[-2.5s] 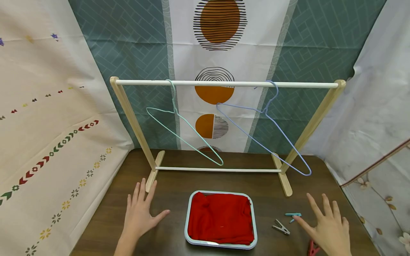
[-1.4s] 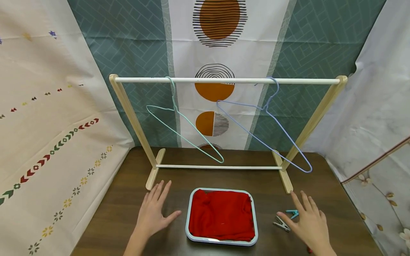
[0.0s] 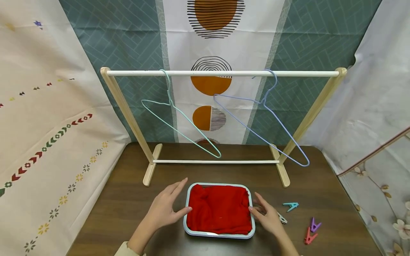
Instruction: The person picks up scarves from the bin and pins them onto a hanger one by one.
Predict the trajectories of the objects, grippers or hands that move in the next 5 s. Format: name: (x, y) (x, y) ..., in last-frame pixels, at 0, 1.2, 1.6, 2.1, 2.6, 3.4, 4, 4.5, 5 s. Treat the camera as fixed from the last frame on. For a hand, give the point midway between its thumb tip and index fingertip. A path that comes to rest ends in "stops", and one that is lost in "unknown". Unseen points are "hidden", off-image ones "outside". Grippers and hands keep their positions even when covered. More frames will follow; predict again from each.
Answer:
left hand: (188, 194) (210, 203) (220, 211) (220, 211) (214, 209) (210, 195) (208, 187) (212, 202) (206, 213)

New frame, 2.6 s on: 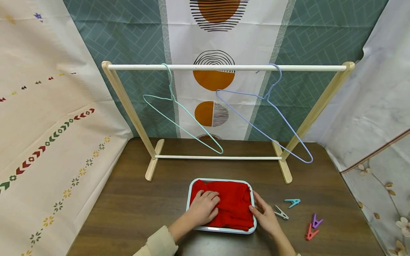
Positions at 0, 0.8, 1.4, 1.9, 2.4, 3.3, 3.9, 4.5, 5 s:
left hand: (216, 205) (212, 191) (210, 183) (213, 197) (208, 208) (203, 205) (203, 207) (200, 197) (201, 188)

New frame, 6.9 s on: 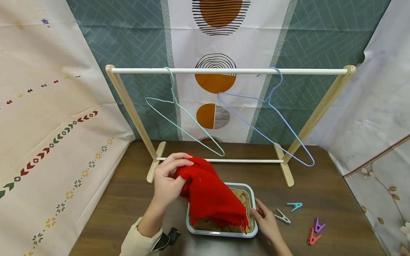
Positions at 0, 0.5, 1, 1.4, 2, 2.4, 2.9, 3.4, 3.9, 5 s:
red scarf: (208, 193) (192, 177) (183, 170) (178, 165) (174, 162) (173, 161) (171, 162) (172, 163) (173, 163) (175, 166)
left hand: (189, 168) (171, 152) (159, 141) (153, 136) (149, 132) (147, 132) (145, 133) (147, 134) (149, 134) (151, 138)
right hand: (252, 205) (252, 205) (252, 205) (252, 205) (252, 205) (253, 201) (254, 184) (243, 165) (230, 151) (205, 133)

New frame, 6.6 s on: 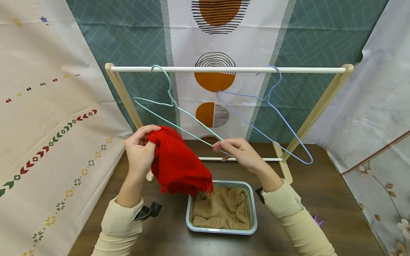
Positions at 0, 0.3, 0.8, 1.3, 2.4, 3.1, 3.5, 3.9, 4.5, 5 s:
red scarf: (178, 163) (180, 160) (186, 159) (192, 160) (194, 159) (192, 160) (189, 152) (186, 157) (189, 154) (187, 151)
mint green wire hanger: (179, 117) (178, 124) (176, 131) (184, 129) (188, 125) (186, 130) (188, 131) (190, 131) (194, 127) (193, 125)
left hand: (156, 131) (157, 127) (162, 123) (177, 125) (193, 146) (190, 140) (184, 126) (196, 129) (182, 150) (192, 162)
right hand: (216, 147) (222, 157) (224, 167) (226, 166) (232, 163) (228, 168) (229, 171) (232, 168) (236, 165) (234, 163)

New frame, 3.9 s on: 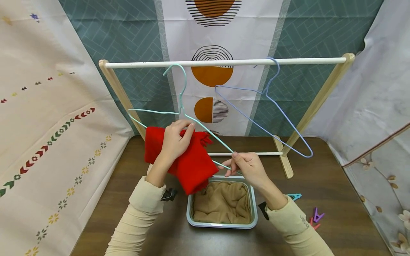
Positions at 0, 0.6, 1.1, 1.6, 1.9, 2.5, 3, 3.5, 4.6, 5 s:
red scarf: (184, 154) (185, 150) (185, 148) (183, 156) (188, 155) (187, 157) (190, 158) (189, 161) (184, 158) (182, 154)
mint green wire hanger: (183, 128) (187, 124) (186, 122) (181, 126) (185, 122) (186, 123) (188, 126) (187, 128) (192, 135) (199, 134)
left hand: (193, 126) (179, 147) (190, 159) (183, 137) (195, 141) (173, 144) (149, 132) (158, 140) (161, 130) (163, 128)
right hand: (230, 164) (233, 161) (232, 159) (228, 162) (230, 160) (234, 158) (239, 160) (241, 160) (242, 168) (250, 165)

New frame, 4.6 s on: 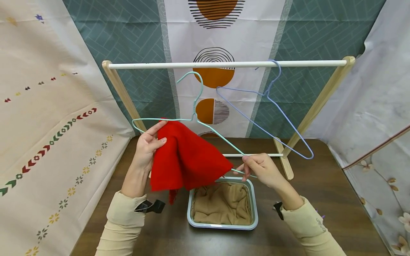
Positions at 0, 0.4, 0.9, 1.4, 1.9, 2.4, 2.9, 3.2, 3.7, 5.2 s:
red scarf: (186, 158) (184, 155) (189, 155) (188, 156) (187, 154) (189, 153) (191, 155) (190, 154) (192, 153) (207, 159)
mint green wire hanger: (193, 135) (201, 134) (208, 127) (203, 128) (200, 130) (200, 129) (195, 134) (197, 130) (202, 126) (218, 126)
left hand: (164, 130) (165, 128) (157, 127) (183, 151) (214, 166) (205, 159) (198, 135) (212, 140) (204, 156) (175, 153)
right hand: (243, 168) (252, 166) (257, 162) (254, 161) (252, 162) (250, 161) (244, 166) (244, 164) (251, 159) (270, 152)

